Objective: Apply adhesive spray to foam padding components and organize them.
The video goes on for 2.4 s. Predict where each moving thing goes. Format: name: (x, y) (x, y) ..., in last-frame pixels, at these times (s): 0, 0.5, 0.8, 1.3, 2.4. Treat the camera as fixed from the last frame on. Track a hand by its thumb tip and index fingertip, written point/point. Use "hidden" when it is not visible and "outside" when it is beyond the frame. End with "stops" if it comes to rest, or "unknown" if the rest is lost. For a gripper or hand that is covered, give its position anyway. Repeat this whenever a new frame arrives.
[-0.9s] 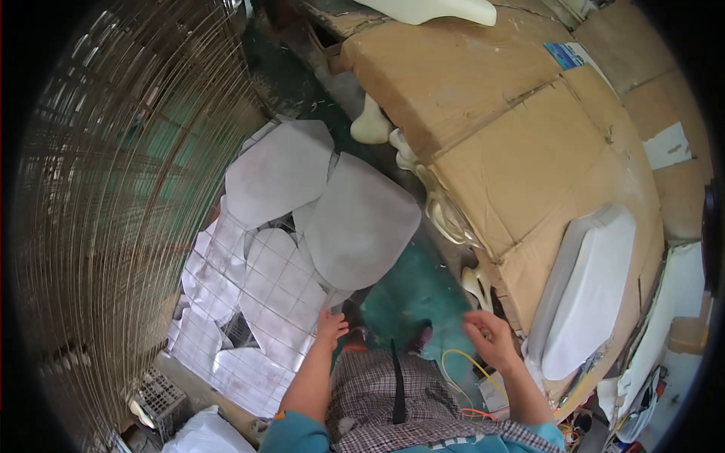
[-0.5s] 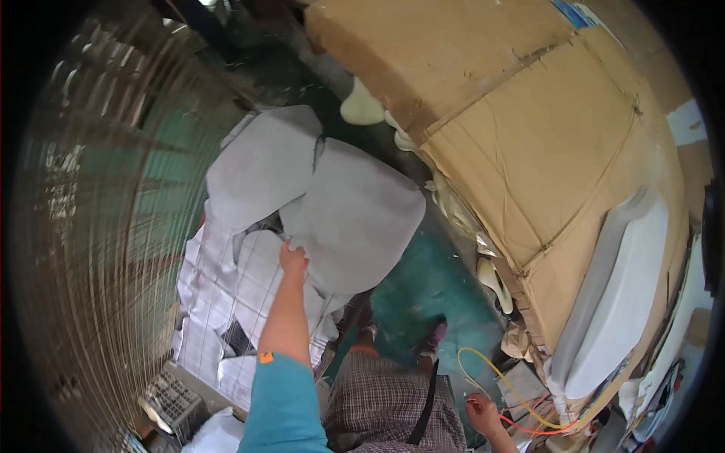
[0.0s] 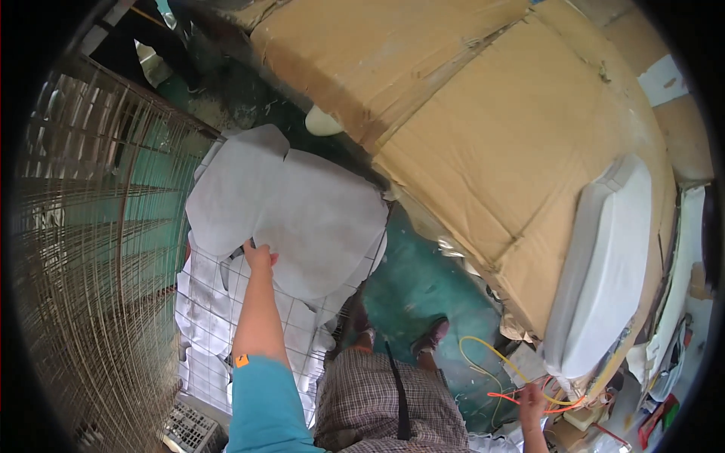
grey foam padding sheet: (321, 226) (332, 253) stops
metal adhesive spray gun: hidden (607, 336) (623, 366) outside outside
left hand: (268, 246)/(254, 240) (469, 337)/(475, 321) (559, 356)/(578, 337) (451, 338)/(453, 323) (547, 320)/(546, 301)
right hand: (528, 393)/(528, 389) (597, 346)/(616, 335) (607, 379)/(628, 363) outside/(620, 445) outside

